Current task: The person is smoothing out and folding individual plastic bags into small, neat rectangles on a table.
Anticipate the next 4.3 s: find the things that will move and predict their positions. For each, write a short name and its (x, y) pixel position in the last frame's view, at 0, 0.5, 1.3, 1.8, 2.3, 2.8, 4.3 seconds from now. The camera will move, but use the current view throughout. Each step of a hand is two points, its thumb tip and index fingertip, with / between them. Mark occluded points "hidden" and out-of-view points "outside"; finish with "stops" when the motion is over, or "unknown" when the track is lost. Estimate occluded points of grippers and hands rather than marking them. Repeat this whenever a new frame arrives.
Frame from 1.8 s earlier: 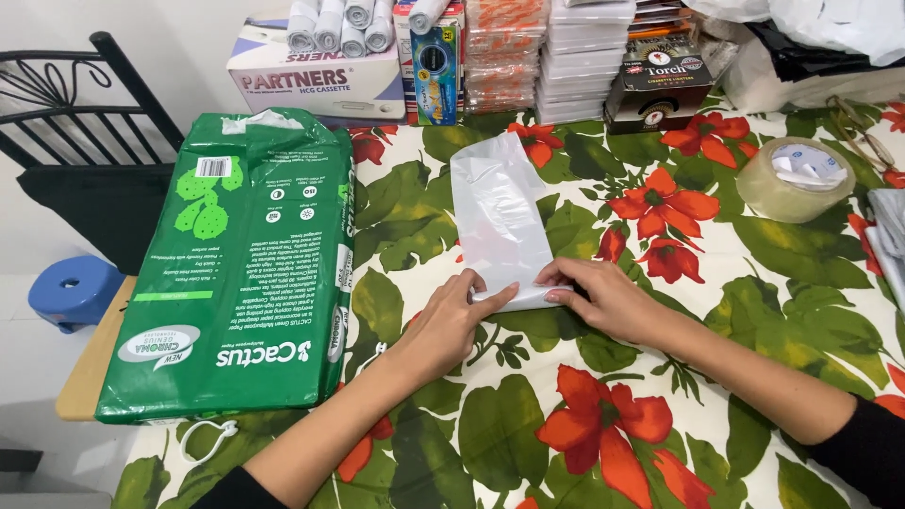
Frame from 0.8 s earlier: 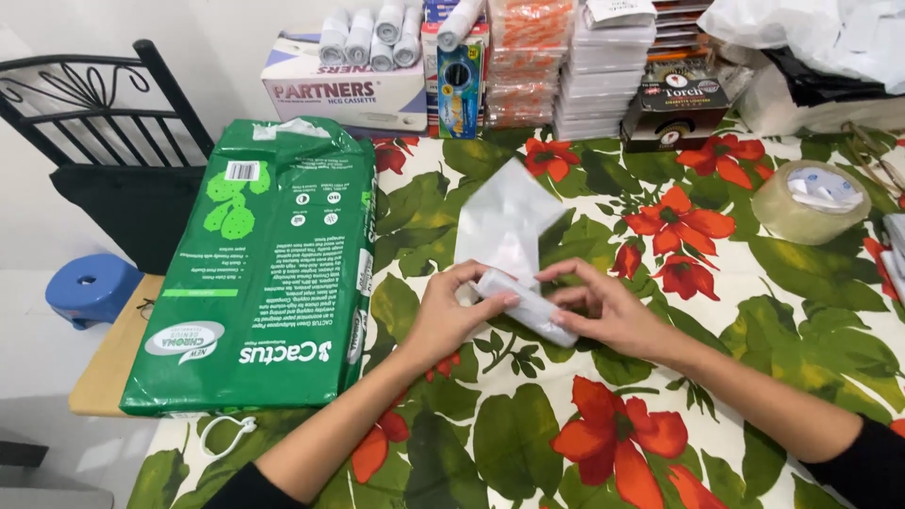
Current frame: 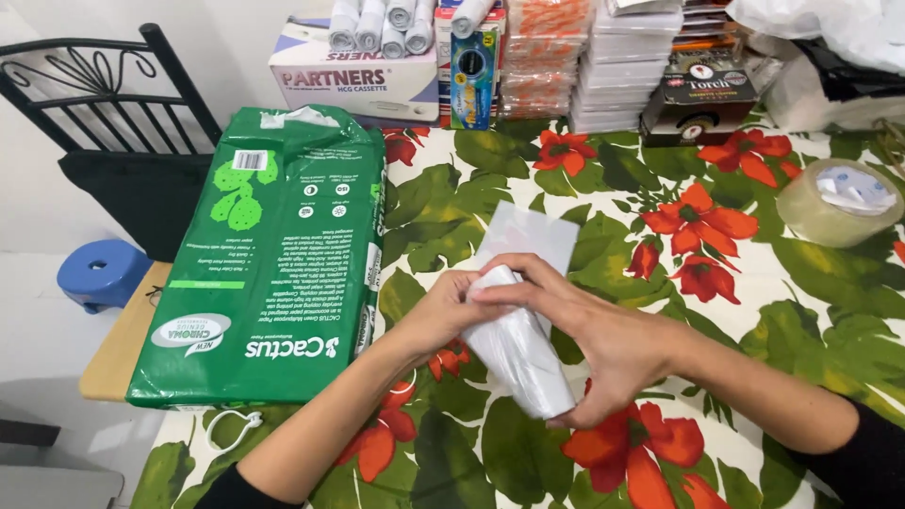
translucent white plastic bag: (520, 322) (521, 339) (543, 279) (555, 288) (546, 246) (549, 262) (544, 262)
left hand: (511, 308)/(510, 311) (511, 329)/(516, 324) (473, 256)/(471, 255) (543, 208)/(538, 206) (530, 181)/(516, 175) (525, 238)/(528, 213) (535, 370)/(555, 349)
right hand: (554, 424)/(475, 293) (567, 421)/(477, 300) (592, 270)/(574, 242) (582, 359)/(567, 360) (570, 370)/(564, 352) (567, 363)/(563, 337) (591, 360)/(589, 350)

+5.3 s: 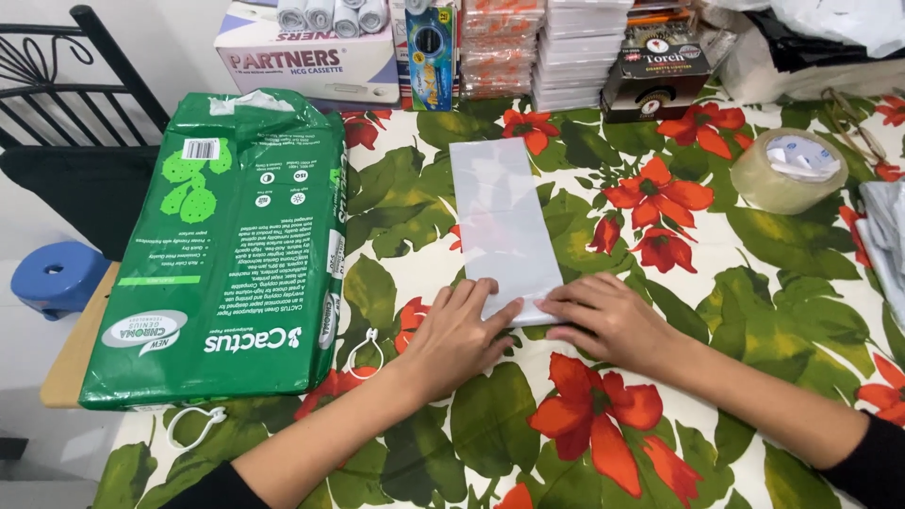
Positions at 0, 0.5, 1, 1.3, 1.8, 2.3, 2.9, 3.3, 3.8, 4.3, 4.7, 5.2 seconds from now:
translucent white plastic bag: (505, 233) (506, 231) (508, 230) (506, 231) (492, 252) (505, 324) (475, 360) (453, 380) (427, 377) (426, 369) (430, 359) (473, 347)
left hand: (506, 337)/(516, 305) (493, 309)/(506, 294) (481, 309)/(513, 299) (499, 327)/(510, 299) (496, 305)/(493, 285) (472, 307)/(477, 306) (470, 326)/(482, 314) (463, 326)/(477, 313) (463, 322)/(472, 316) (462, 316)/(470, 311) (463, 313)/(473, 301) (480, 314)/(470, 297)
right hand: (547, 327)/(546, 314) (549, 305)/(543, 298) (551, 292)/(553, 273) (548, 317)/(548, 299) (552, 314)/(536, 288) (543, 428)/(449, 288) (520, 444)/(425, 313) (533, 434)/(435, 298) (523, 436)/(430, 287) (529, 414)/(440, 275) (523, 397)/(434, 279) (492, 276)/(474, 248)

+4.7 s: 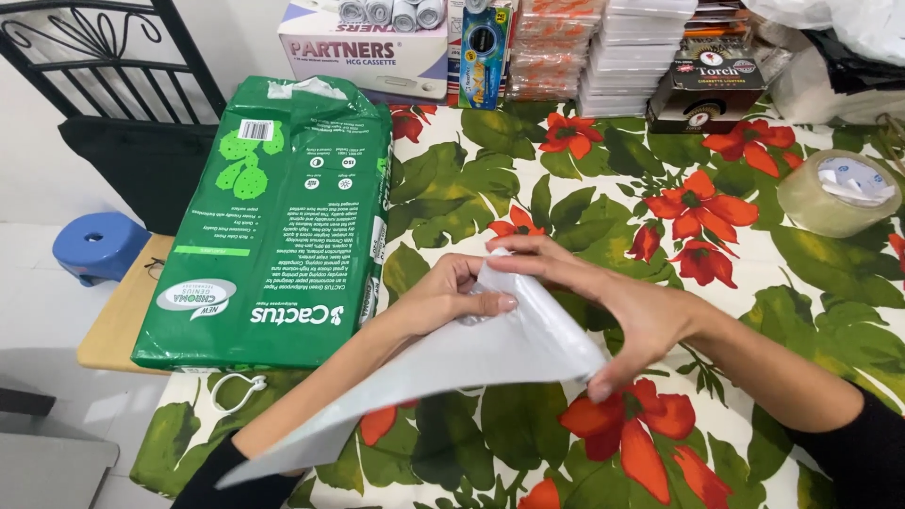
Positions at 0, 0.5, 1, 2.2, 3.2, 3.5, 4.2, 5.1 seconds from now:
translucent white plastic bag: (481, 346) (519, 340) (586, 270) (620, 253) (561, 234) (548, 261) (557, 254) (549, 249)
left hand: (512, 305)/(520, 296) (528, 308)/(516, 292) (564, 318)/(588, 217) (670, 389)/(663, 332) (486, 152)/(509, 210) (517, 212)/(510, 204) (573, 262)/(581, 229) (570, 262)/(580, 229)
right hand: (583, 388)/(495, 267) (546, 271)/(528, 243) (629, 230)/(589, 216) (713, 217)/(640, 193) (576, 327)/(553, 318) (566, 341)/(555, 325) (573, 326)/(562, 315) (565, 306)/(563, 305)

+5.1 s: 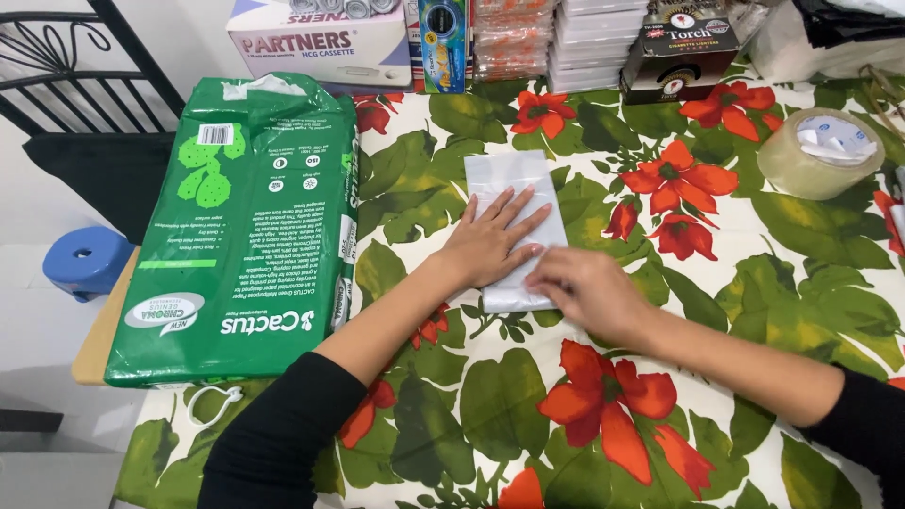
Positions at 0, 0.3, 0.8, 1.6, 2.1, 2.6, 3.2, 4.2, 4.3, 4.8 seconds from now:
translucent white plastic bag: (516, 235) (518, 233) (517, 228) (515, 222) (515, 219) (514, 215) (515, 215) (518, 252) (518, 267) (479, 349)
left hand: (539, 246)/(549, 211) (540, 247)/(549, 210) (535, 236)/(545, 203) (531, 237)/(544, 203) (528, 221)/(539, 188) (525, 219)/(539, 188) (521, 217)/(538, 187) (504, 252)/(499, 231) (501, 256)/(501, 239) (503, 285)/(509, 276)
right hand: (534, 292)/(532, 291) (536, 314)/(529, 298) (535, 281)/(524, 285) (524, 283)/(515, 280) (520, 279)/(513, 271) (519, 262)/(511, 253) (517, 257)/(514, 254) (536, 266)/(524, 207) (550, 304)/(517, 215) (563, 401)/(477, 260)

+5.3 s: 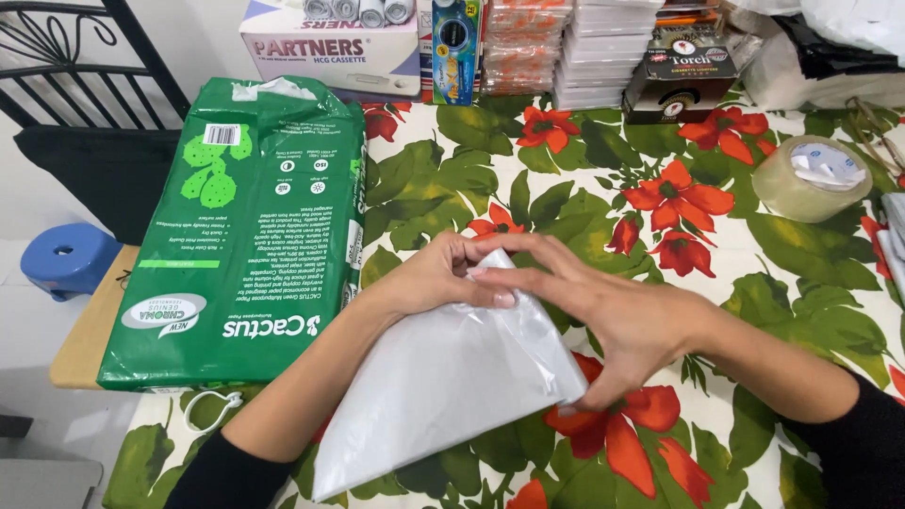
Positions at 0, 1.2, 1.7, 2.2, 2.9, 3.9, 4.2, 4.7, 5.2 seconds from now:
translucent white plastic bag: (460, 370) (471, 362) (475, 349) (546, 252) (522, 255) (529, 263) stops
left hand: (511, 303)/(517, 289) (508, 300)/(512, 290) (509, 298)/(503, 285) (474, 233)/(472, 220) (520, 195)/(513, 184) (518, 289)/(524, 281) (499, 292)/(520, 285) (496, 295)/(516, 295) (512, 311)/(516, 298)
right hand: (573, 404)/(480, 286) (579, 274)/(487, 249) (528, 284)/(499, 217) (578, 212)/(567, 187) (529, 328)/(516, 316) (534, 306)/(531, 295) (540, 293)/(536, 301) (546, 327)/(548, 311) (559, 305)/(560, 298)

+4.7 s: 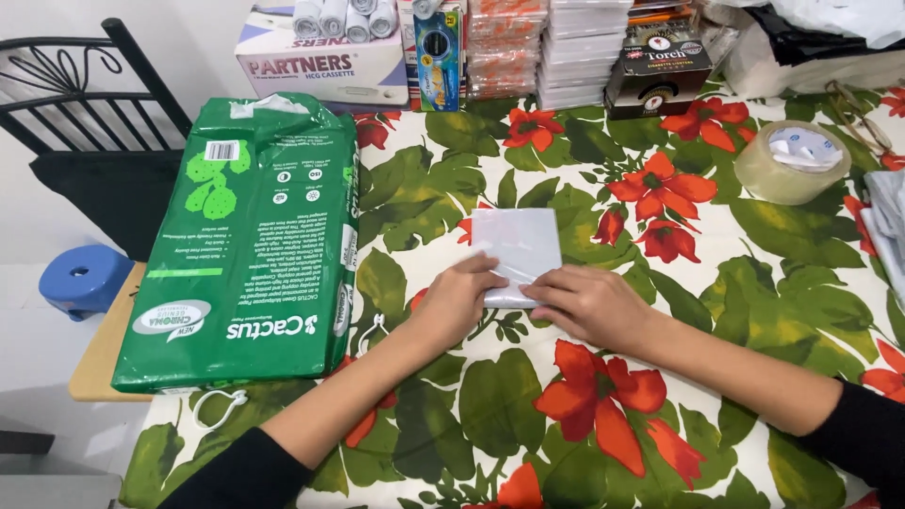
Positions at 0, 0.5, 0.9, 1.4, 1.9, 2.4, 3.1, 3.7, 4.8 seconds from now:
translucent white plastic bag: (516, 256) (512, 252) (514, 252) (511, 253) (513, 255) (517, 257) (513, 274) (497, 340) (496, 350)
left hand: (483, 286)/(502, 286) (498, 301)/(501, 288) (487, 285)/(508, 275) (498, 311)/(508, 281) (494, 291)/(505, 278) (480, 285)/(513, 278) (507, 285)/(505, 263) (504, 296)/(508, 290) (501, 324)/(506, 312)
right hand: (528, 313)/(531, 298) (542, 292)/(543, 286) (544, 275)/(543, 261) (539, 288)/(544, 279) (546, 286)/(543, 274) (546, 277)/(543, 264) (533, 290)/(511, 252) (536, 402)/(454, 263) (546, 408)/(468, 284)

